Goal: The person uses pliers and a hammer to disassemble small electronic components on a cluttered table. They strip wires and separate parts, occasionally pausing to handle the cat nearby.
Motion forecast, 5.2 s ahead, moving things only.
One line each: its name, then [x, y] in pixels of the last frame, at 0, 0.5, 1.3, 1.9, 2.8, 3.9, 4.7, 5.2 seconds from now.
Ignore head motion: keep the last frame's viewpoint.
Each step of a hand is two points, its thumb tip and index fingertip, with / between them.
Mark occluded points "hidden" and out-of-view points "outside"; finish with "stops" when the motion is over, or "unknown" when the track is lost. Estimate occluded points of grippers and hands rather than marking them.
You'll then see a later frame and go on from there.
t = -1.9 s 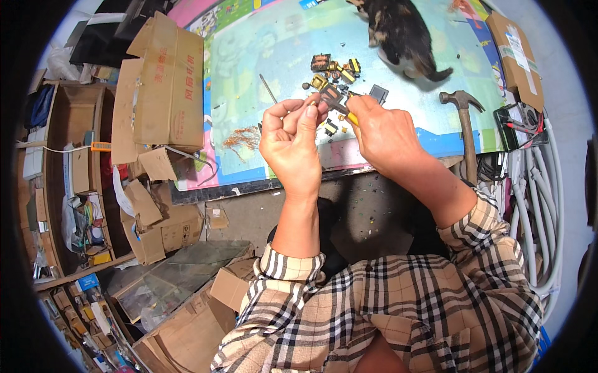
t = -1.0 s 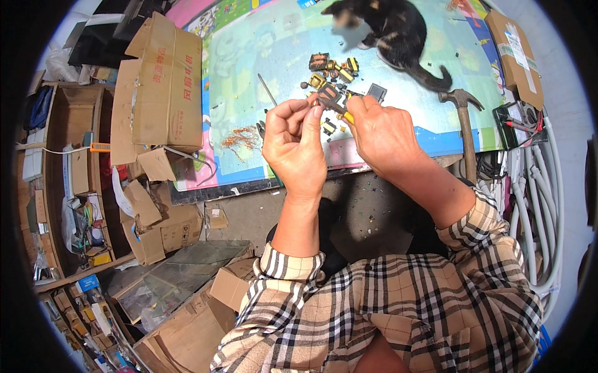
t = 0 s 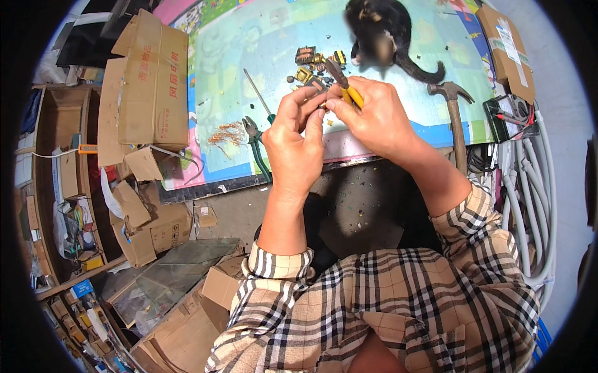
yellow-handled cutting pliers: [349, 90] [350, 87] [365, 70] [374, 119] [372, 128] stops
small copper-wound inductor coil: [323, 106] [327, 106] [336, 122] [312, 102] [335, 103] [285, 81] [271, 82] [307, 81]
left hand: [320, 110]/[314, 93] [321, 103]/[323, 99] [332, 118]/[339, 120] [309, 100]/[316, 105] [325, 100]/[348, 100] [285, 86]/[298, 87] [268, 82]/[307, 107] [308, 79]/[313, 78]
right hand: [334, 101]/[341, 97] [339, 98]/[341, 93] [350, 84]/[354, 79] [382, 113]/[384, 105] [349, 98]/[352, 100] [340, 145]/[345, 146] [334, 94]/[336, 108] [451, 147]/[449, 158]

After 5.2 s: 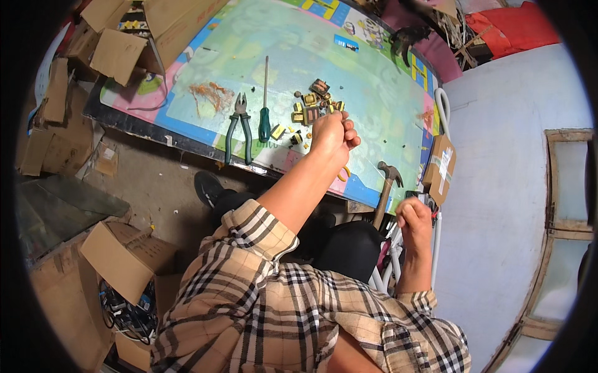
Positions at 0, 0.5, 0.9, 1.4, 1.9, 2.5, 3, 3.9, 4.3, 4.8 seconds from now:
small copper-wound inductor coil: [340, 114] [350, 106] [366, 126] [367, 133] [370, 134] [365, 122] [356, 117] [363, 133] [368, 131] [363, 122]
left hand: [341, 113]/[346, 116] [356, 102]/[367, 116] [380, 122]/[383, 129] [375, 138]/[383, 148] [370, 138]/[378, 143] [365, 124]/[370, 132] [363, 120]/[369, 128] [370, 138]/[375, 142] [367, 135]/[369, 141] [360, 124]/[367, 137]
right hand: [404, 205]/[398, 211] [404, 238]/[400, 242] [388, 184]/[395, 167] [376, 145]/[368, 146] [372, 145]/[362, 142] [354, 161]/[348, 163] [333, 202]/[332, 200] [364, 146]/[359, 145] [362, 145]/[356, 142] [348, 155]/[342, 153]

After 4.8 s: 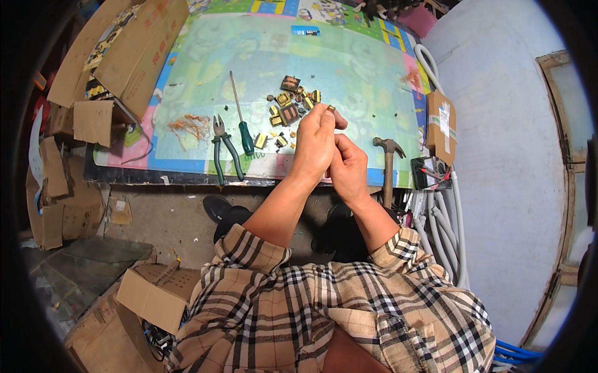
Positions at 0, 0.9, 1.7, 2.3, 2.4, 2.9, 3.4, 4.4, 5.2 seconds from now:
small copper-wound inductor coil: [331, 108] [323, 109] [329, 117] [342, 120] [341, 122] [338, 119] [338, 116] [325, 118] [326, 107]
left hand: [327, 112]/[339, 122] [326, 108]/[332, 125] [330, 115]/[336, 122] [349, 119]/[358, 120] [350, 121]/[358, 121] [349, 122]/[360, 125] [342, 117]/[357, 126] [342, 113]/[349, 128] [322, 110]/[334, 119]
right hand: [328, 145]/[321, 145] [348, 163]/[341, 166] [319, 225]/[315, 226] [344, 183]/[349, 175] [347, 169]/[353, 157] [353, 131]/[343, 133] [346, 135]/[336, 135] [338, 171]/[332, 177] [337, 170]/[330, 176]

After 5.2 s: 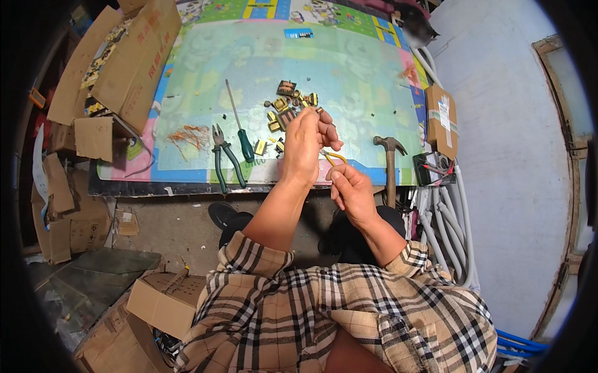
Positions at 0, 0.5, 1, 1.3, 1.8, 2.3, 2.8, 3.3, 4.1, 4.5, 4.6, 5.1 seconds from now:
small copper-wound inductor coil: [319, 110] [323, 108] [318, 120] [317, 118] [317, 114] [312, 113] [308, 108] [307, 110] [308, 110] [310, 111] [309, 115] [323, 125]
left hand: [315, 114]/[327, 121] [320, 114]/[328, 118] [313, 114]/[322, 115] [315, 120]/[323, 110] [319, 120]/[326, 107] [319, 119]/[327, 106] [313, 114]/[321, 101] [308, 117]/[321, 105] [313, 116]/[324, 103] [315, 116]/[325, 105] [314, 118]/[322, 108] [324, 128]/[336, 124]
right hand: [335, 172]/[328, 179] [329, 177]/[323, 183] [328, 183]/[322, 189] [328, 181]/[321, 187] [317, 203]/[315, 207] [320, 217]/[320, 221] [324, 253]/[324, 253] [329, 177]/[328, 158] [318, 194]/[315, 194] [317, 215]/[320, 194] [320, 208]/[327, 175] [313, 170]/[309, 165]

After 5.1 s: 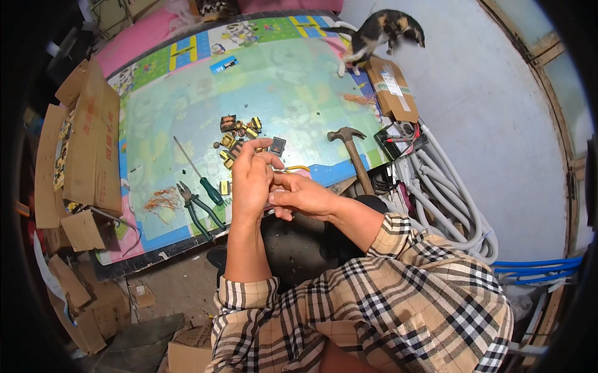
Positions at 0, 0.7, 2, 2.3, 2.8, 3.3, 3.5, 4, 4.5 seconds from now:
small copper-wound inductor coil: [259, 151] [258, 143] [253, 138] [249, 140] [247, 139] [244, 135] [243, 139] stops
left hand: [260, 154]/[271, 145] [259, 145]/[270, 136] [254, 141]/[267, 144] [248, 142]/[260, 145] [248, 142]/[256, 144] [242, 139]/[253, 141] [242, 139]/[252, 139] [239, 140]/[250, 140] [236, 140]/[247, 140]
right hand: [266, 196]/[262, 192] [274, 182]/[273, 193] [273, 202]/[271, 208] [274, 203]/[272, 209] [276, 202]/[275, 208] [276, 212]/[276, 217] [275, 214]/[276, 220] [281, 239]/[282, 242] [290, 232]/[288, 223]

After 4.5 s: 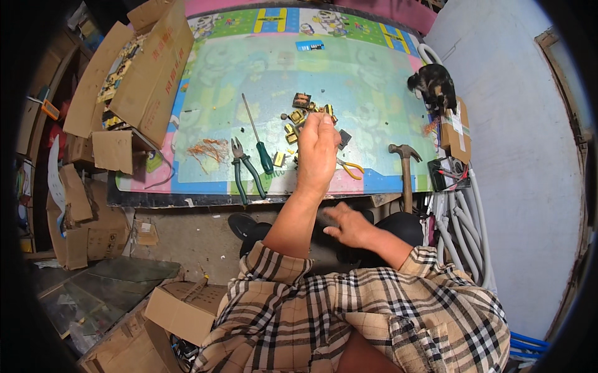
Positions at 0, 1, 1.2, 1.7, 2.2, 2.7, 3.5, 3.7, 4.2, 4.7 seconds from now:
small copper-wound inductor coil: [329, 116] [338, 123] [324, 123] [323, 125] [315, 113] [308, 111] [305, 111] [310, 110] [324, 112] [316, 114]
left hand: [326, 116]/[334, 121] [330, 122]/[336, 121] [323, 122]/[330, 122] [323, 125]/[331, 118] [315, 117]/[327, 115] [309, 114]/[320, 118] [302, 111]/[313, 115] [304, 112]/[315, 115] [320, 117]/[325, 115] [323, 119]/[333, 120]
right hand: [330, 222]/[330, 213] [340, 160]/[334, 165] [345, 157]/[341, 162] [348, 150]/[343, 153] [344, 159]/[339, 165] [338, 192]/[334, 196] [341, 227]/[340, 231] [350, 200]/[350, 179] [325, 141]/[325, 123] [330, 133]/[323, 140]

